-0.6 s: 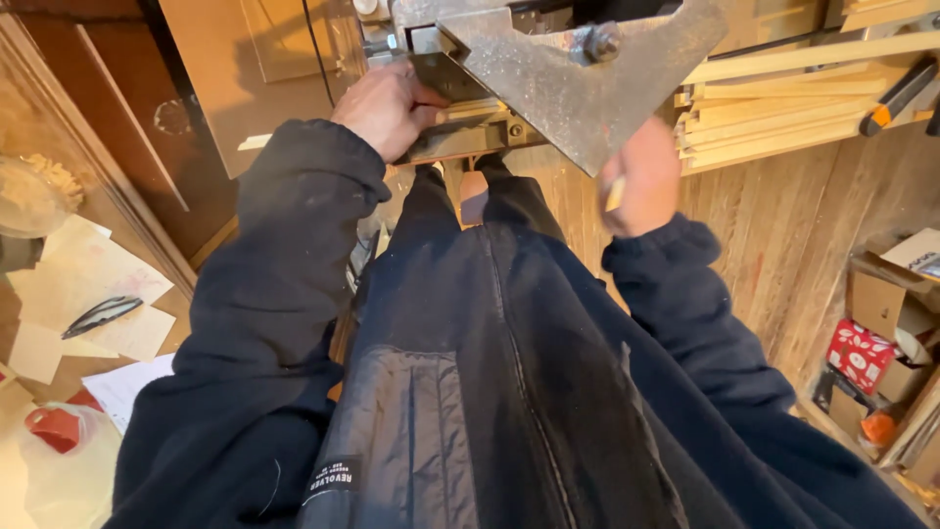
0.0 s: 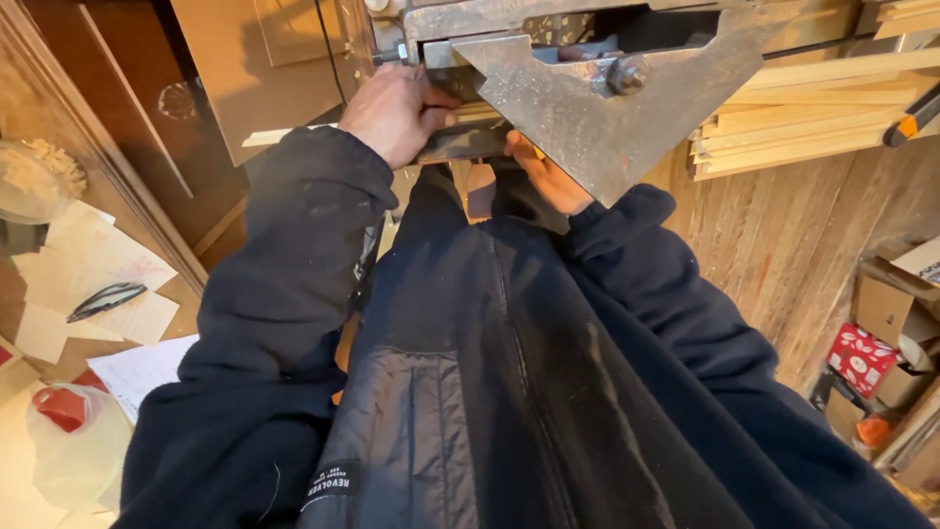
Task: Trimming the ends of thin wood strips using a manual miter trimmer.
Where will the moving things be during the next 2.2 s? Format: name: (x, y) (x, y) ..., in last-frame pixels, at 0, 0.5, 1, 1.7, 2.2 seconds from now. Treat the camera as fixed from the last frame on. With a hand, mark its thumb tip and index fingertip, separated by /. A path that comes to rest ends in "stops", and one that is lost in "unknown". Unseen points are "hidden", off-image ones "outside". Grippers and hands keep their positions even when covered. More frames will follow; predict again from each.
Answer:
long thin wood strip: (467, 113) (466, 113) (466, 114) (452, 119) (450, 123)
short pale wood piece: (539, 153) hidden hidden (478, 214) (453, 181)
right hand: (525, 144)/(510, 138) (523, 148)/(514, 147) (522, 150)/(515, 149) (463, 186)/(467, 116) (442, 163)/(458, 96)

